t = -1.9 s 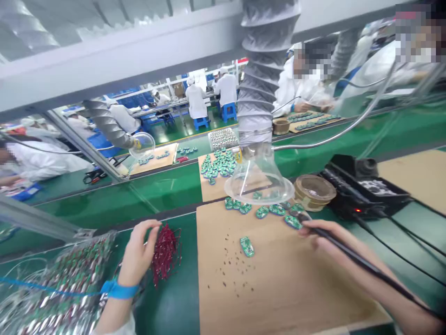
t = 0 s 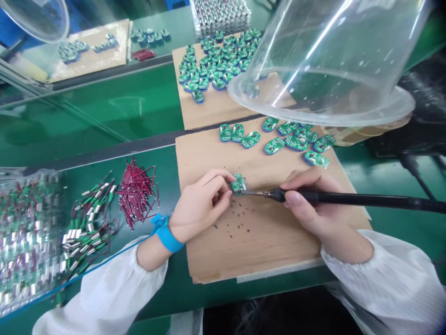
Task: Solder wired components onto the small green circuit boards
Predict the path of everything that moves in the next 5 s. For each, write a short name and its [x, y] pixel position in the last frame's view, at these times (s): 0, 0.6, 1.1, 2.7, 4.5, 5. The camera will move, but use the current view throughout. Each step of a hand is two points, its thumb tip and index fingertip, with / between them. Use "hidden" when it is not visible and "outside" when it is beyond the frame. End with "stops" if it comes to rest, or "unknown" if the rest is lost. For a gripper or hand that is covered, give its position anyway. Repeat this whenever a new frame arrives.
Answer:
black soldering iron: [321, 197] [316, 197] [316, 198] [257, 195] [282, 194] [281, 191]
short red wire: [227, 193] [227, 193] [227, 192] [223, 175] [225, 168] [230, 169]
green and silver wired component: hidden hidden hidden [86, 188] [242, 196] [230, 195]
left hand: [226, 194]/[224, 199] [227, 194]/[224, 199] [227, 194]/[224, 200] [96, 182]/[95, 183] [250, 198]/[246, 193] [245, 194]/[240, 197]
right hand: [284, 193]/[288, 192] [279, 193]/[284, 192] [280, 196]/[285, 195] [248, 192]/[236, 186] [259, 195]/[257, 196] [256, 192]/[256, 193]

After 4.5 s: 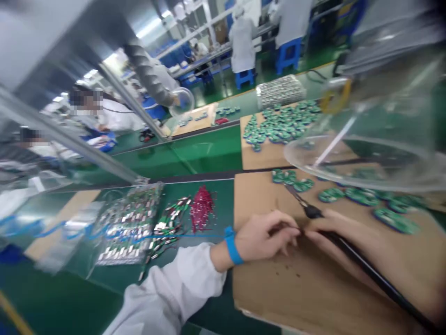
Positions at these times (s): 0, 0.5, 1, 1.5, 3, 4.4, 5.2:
black soldering iron: [338, 241] [337, 239] [338, 243] [338, 243] [404, 238] [424, 238] [417, 239]
green and silver wired component: [293, 233] [281, 228] [281, 230] [277, 227] [280, 224] stops
left hand: [301, 235]/[298, 233] [296, 231]/[291, 235] [296, 234]/[294, 231] [296, 229]/[290, 231] [289, 225]/[288, 228] stops
right hand: [311, 235]/[309, 237] [308, 233]/[308, 234] [308, 230]/[307, 232] [307, 230]/[308, 231] [365, 229]/[372, 239] [381, 224]/[386, 238] [379, 226]/[385, 239]

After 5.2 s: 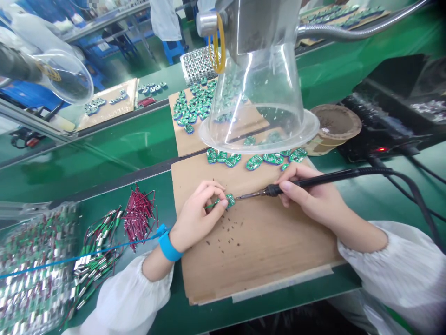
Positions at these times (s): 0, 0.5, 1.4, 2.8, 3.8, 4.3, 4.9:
black soldering iron: [300, 184] [298, 187] [294, 187] [294, 187] [293, 188] [297, 184] [308, 174]
right hand: [279, 182]/[284, 190] [276, 186]/[281, 192] [273, 189]/[278, 193] [273, 188]/[277, 190] [272, 191]/[275, 191] [280, 181]/[281, 184] [290, 173]/[289, 163]

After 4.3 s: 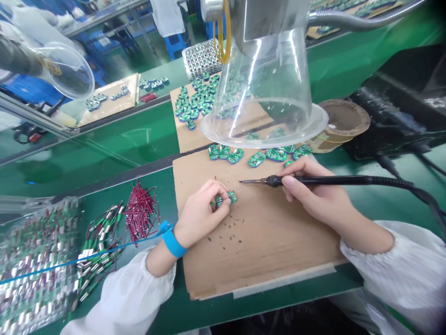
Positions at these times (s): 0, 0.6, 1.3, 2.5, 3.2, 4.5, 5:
black soldering iron: [301, 181] [314, 171] [313, 177] [307, 178] [310, 171] [251, 205] [237, 203]
small green circuit board: [232, 196] [232, 197] [231, 197] [231, 197] [221, 232] hidden hidden
green and silver wired component: [219, 201] [218, 200] [218, 201] [217, 201] [207, 229] hidden hidden
short red wire: hidden hidden hidden hidden hidden [200, 199] [213, 203]
left hand: [225, 202]/[226, 204] [226, 201]/[226, 203] [225, 201]/[226, 202] [227, 200]/[226, 204] [213, 236]/[222, 232] [198, 204]/[202, 200] [213, 203]/[214, 205]
right hand: [284, 178]/[285, 181] [295, 170]/[294, 160] [294, 175]/[292, 176] [289, 176]/[289, 180] [295, 169]/[290, 169] [235, 215]/[227, 204] [227, 207]/[218, 198]

